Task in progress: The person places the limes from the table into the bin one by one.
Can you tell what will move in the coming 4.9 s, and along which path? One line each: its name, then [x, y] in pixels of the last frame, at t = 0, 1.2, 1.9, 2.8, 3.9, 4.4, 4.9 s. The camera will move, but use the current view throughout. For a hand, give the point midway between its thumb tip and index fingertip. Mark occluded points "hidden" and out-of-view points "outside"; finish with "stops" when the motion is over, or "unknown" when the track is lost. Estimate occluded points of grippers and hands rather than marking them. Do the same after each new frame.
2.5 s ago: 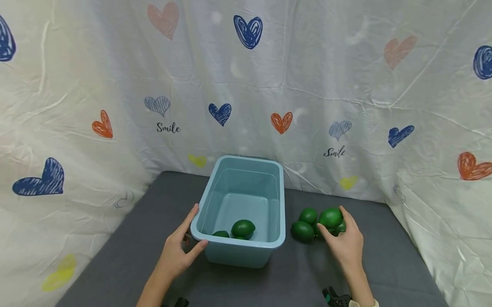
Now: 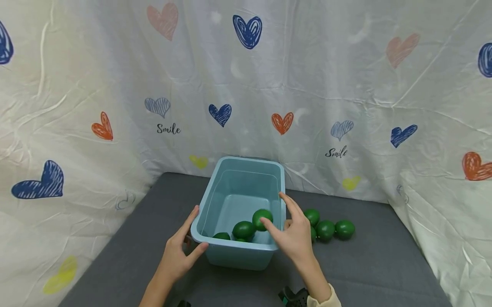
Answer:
green lime: [262, 219] [257, 239] stops
green lime: [325, 229] [325, 229] [326, 231] [326, 230] [331, 220] [326, 218] [325, 212]
right hand: [255, 203] [296, 213] [307, 228] [312, 230] [316, 221] [311, 218] [309, 212]

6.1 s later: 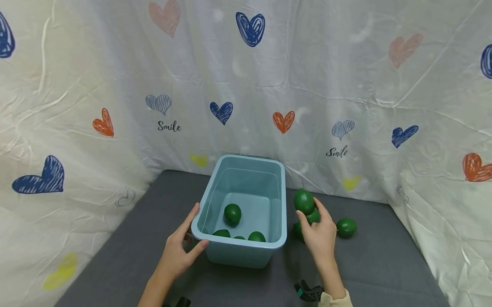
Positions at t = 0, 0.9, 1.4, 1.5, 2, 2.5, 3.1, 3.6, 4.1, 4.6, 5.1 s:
green lime: [304, 202] [291, 196] [282, 195] [281, 195] [274, 199] [273, 198] [238, 195] stops
right hand: [290, 203] [278, 197] [270, 197] [269, 197] [261, 200] [261, 200] [266, 199] [277, 205] [294, 209] [297, 216] [295, 222]

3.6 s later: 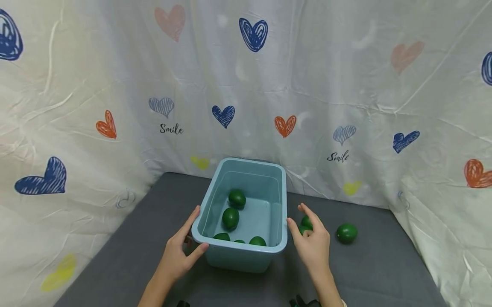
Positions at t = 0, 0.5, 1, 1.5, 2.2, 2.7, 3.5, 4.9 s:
green lime: [304, 231] [304, 231] [304, 231] [304, 234] [303, 235] [304, 234] [306, 226] [310, 206]
right hand: [278, 209] [295, 214] [298, 220] [296, 227] [290, 232] [291, 232] [294, 226] [298, 207]

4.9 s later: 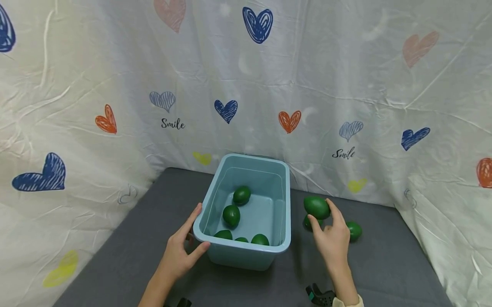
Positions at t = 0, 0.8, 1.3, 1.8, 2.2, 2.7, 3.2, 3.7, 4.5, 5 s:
green lime: [317, 207] [301, 205] [295, 207] [282, 208] [276, 209] [253, 224] stops
right hand: [301, 205] [286, 203] [280, 206] [269, 205] [265, 206] [266, 206] [283, 206] [295, 210] [299, 218] [299, 216]

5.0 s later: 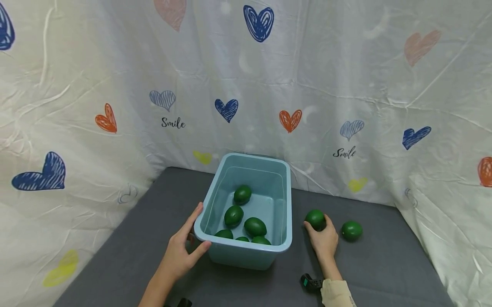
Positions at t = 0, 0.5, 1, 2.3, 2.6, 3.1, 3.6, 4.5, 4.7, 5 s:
green lime: [315, 220] [316, 219] [319, 212] [310, 206] [296, 205] [281, 206] [277, 209] [265, 229] stops
right hand: [299, 215] [300, 215] [302, 209] [292, 204] [280, 204] [265, 204] [264, 203] [286, 203] [290, 207] [302, 210]

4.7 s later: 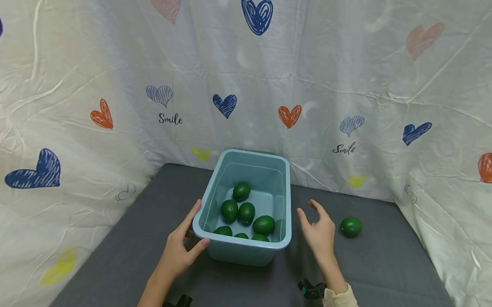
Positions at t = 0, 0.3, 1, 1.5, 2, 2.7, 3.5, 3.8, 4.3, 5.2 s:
green lime: [351, 227] [351, 227] [351, 227] [351, 225] [353, 227] [351, 216] [343, 214] [322, 219] [306, 213] [279, 208]
right hand: [289, 203] [301, 207] [329, 214] [334, 219] [334, 221] [333, 210] [325, 208] [306, 211] [287, 206] [262, 202]

